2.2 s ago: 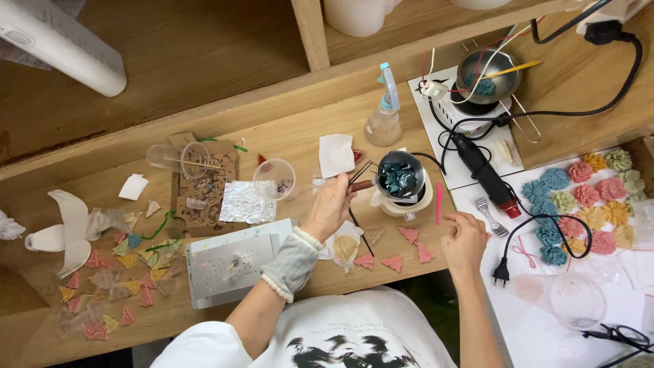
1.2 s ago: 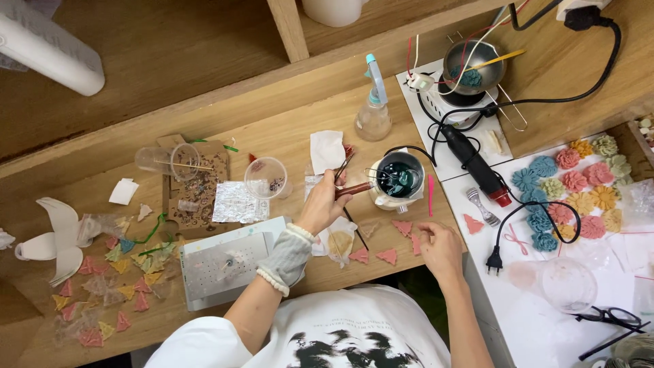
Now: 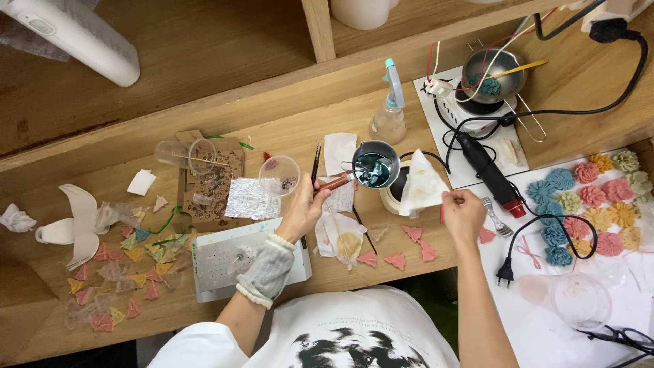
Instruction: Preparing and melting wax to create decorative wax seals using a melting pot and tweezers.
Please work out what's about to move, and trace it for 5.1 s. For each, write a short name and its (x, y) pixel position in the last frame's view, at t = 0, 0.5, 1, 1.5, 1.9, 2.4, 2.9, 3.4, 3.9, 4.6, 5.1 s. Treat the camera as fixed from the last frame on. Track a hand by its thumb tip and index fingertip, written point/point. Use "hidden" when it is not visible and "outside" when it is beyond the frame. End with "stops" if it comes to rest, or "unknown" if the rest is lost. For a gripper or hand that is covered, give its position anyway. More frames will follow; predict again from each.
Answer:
small metal melting pot with wooden handle: (374, 166) (409, 176) (408, 179) (391, 184) (391, 184) (404, 178) stops
black tweezers: (316, 166) (350, 164) (341, 165) (328, 177) (313, 179) (350, 164) (347, 161) (350, 164) stops
wax-stained white tissue: (422, 185) (468, 200) (466, 199) stops
thin metal stirring spoon: hidden hidden (399, 178) (386, 180) (384, 171) (425, 173) (415, 179) (421, 186) (407, 182) (413, 185) (410, 193)
left hand: (327, 190)/(315, 188) (359, 192)/(352, 175) (353, 194)/(340, 181) (338, 205)/(326, 198) (327, 204)/(313, 200) (357, 192)/(348, 177) (361, 187)/(345, 179) stops
right hand: (446, 192)/(452, 196) (476, 210)/(489, 207) (422, 168)/(422, 163) (384, 190)/(377, 168) (384, 187)/(369, 163) (433, 175)/(436, 174) (418, 183)/(420, 176) (421, 206)/(422, 195) (407, 208)/(408, 197) (421, 202)/(426, 204) (410, 211)/(417, 217)

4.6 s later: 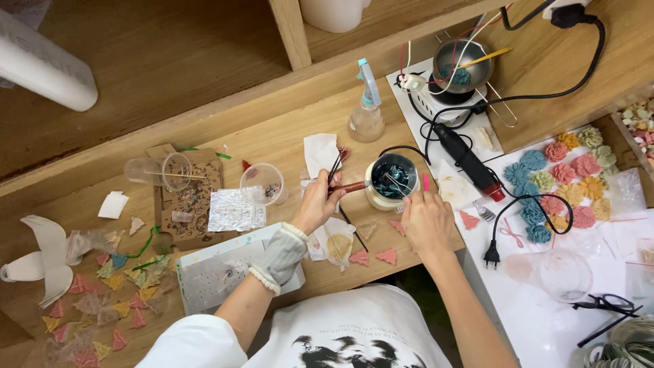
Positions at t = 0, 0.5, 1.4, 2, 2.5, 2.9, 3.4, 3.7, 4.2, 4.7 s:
thin metal stirring spoon: (398, 185) (396, 193) (401, 190) (387, 187) (395, 193) (386, 192) (398, 189) (396, 185) (389, 190) (397, 189)
right hand: (407, 201)/(412, 203) (397, 210)/(404, 216) (397, 201)/(406, 213) (387, 202)/(393, 213) (393, 207)/(399, 218) (383, 210)/(389, 221) (391, 205)/(395, 215) (388, 201)/(394, 214) (384, 211)/(391, 221) (391, 205)/(397, 218)

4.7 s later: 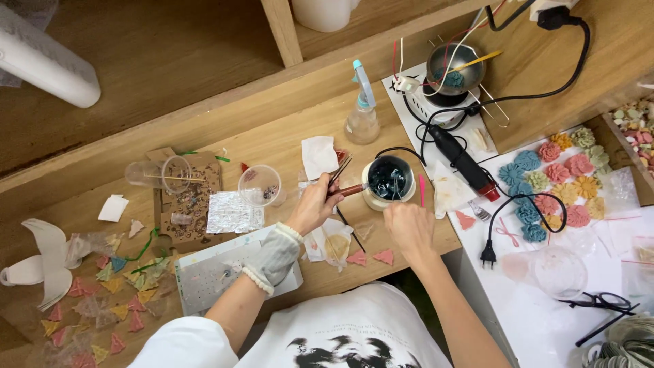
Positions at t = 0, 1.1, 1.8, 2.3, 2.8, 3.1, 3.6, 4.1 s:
right hand: (389, 205)/(395, 218) (381, 215)/(387, 226) (382, 213)/(388, 225) (390, 203)/(395, 217) (381, 211)/(387, 223) (378, 214)/(384, 227) (382, 199)/(387, 212) (382, 199)/(388, 212)

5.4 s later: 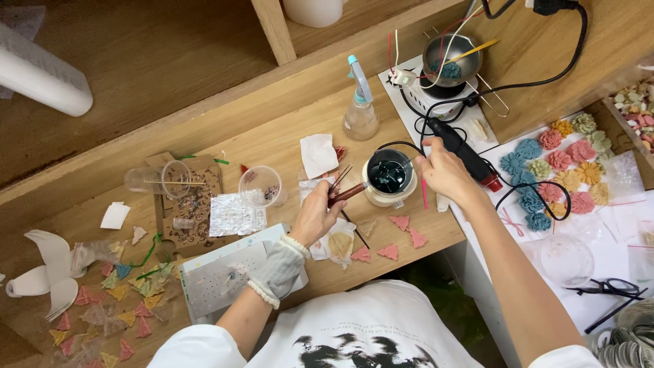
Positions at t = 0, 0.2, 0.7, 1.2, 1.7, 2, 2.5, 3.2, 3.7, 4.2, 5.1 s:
black tweezers: (339, 180) (330, 184) (415, 177) (407, 192) (410, 190) (410, 191) (421, 191) (413, 185) (426, 192) (418, 201) (400, 213)
small clear silicone mold: (367, 228) (367, 228) (367, 228) (367, 228) (367, 228) (367, 228) (375, 229) (366, 204) (397, 188) (387, 199) (372, 201)
left hand: (345, 204)/(331, 196) (334, 193)/(335, 187) (389, 226)/(398, 209) (325, 225)/(329, 222) (335, 231)/(336, 228) (363, 252)/(355, 236) (376, 233)/(370, 224) (370, 221)/(364, 191) (391, 204)/(380, 150) (378, 214)/(376, 159) (363, 212)/(368, 160)
right hand: (421, 156)/(427, 146) (429, 164)/(453, 146) (432, 198)/(424, 195) (421, 190)/(432, 193) (423, 188)/(425, 184) (418, 191)/(424, 188) (437, 192)/(439, 195) (429, 182)/(430, 188) (450, 190)/(446, 202) (443, 196)/(438, 208) (425, 224)/(420, 213)

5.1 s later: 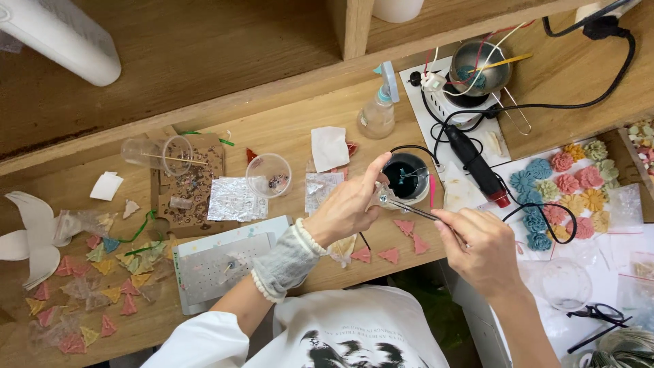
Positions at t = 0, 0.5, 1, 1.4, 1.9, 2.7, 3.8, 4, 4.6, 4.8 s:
black tweezers: (414, 211) (408, 212) (410, 217) (414, 220) (430, 214) (334, 188) (426, 212) (444, 202) (410, 170) (410, 172)
small clear silicone mold: (385, 196) (381, 199) (381, 200) (381, 202) (361, 196) (186, 283) (199, 275) stops
small clear silicone mold: (181, 202) (181, 202) (181, 202) (181, 202) (181, 202) (181, 202) (183, 190) (262, 219) (342, 222) (345, 223)
left hand: (373, 206)/(386, 153) (374, 209)/(388, 156) (371, 213)/(388, 158) (371, 211)/(384, 160) (354, 212)/(352, 157) (199, 296)/(142, 282) (185, 198)/(181, 182) (259, 232)/(258, 210) (342, 232)/(340, 213) (345, 234)/(342, 215)
right hand: (439, 224)/(435, 212) (427, 225)/(428, 217) (423, 227)/(426, 221) (426, 229)/(426, 222) (446, 224)/(443, 218) (358, 198)/(353, 200) (443, 229)/(437, 226) (453, 210)/(456, 206) (415, 188)/(412, 180) (411, 186)/(410, 181)

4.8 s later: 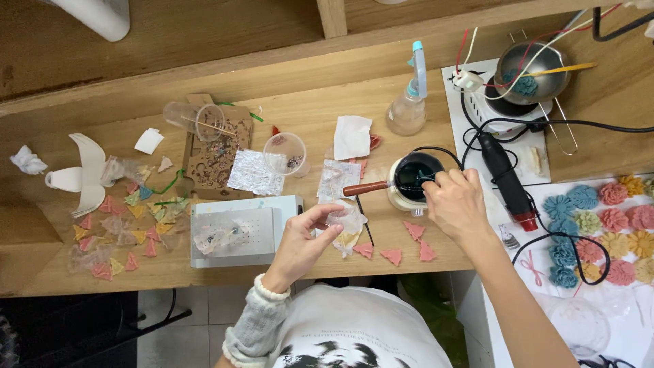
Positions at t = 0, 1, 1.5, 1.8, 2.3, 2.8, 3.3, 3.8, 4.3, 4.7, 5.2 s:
black tweezers: (429, 180) (459, 207) (448, 209) (450, 211) (411, 186) (370, 167) (532, 168) outside (643, 291) (479, 201) (317, 188)
small clear silicone mold: (346, 218) (418, 191) (418, 191) (413, 190) (294, 215) (251, 241) (265, 239) stops
left hand: (341, 229)/(343, 209) (405, 198)/(410, 180) (407, 202)/(414, 183) (400, 201)/(406, 182) (291, 228)/(283, 214) (253, 253)/(232, 246) (304, 235)/(290, 223) (406, 227)/(409, 215) (411, 213)/(414, 206) (329, 212)/(328, 206) (189, 251)/(178, 245)
right hand: (427, 195)/(426, 189) (473, 216)/(475, 210) (466, 223)/(465, 215) (467, 226)/(467, 216) (430, 199)/(428, 189) (393, 183)/(389, 173) (552, 199)/(549, 191) outside outside/(653, 313) (498, 222)/(497, 213) (337, 193)/(335, 185)

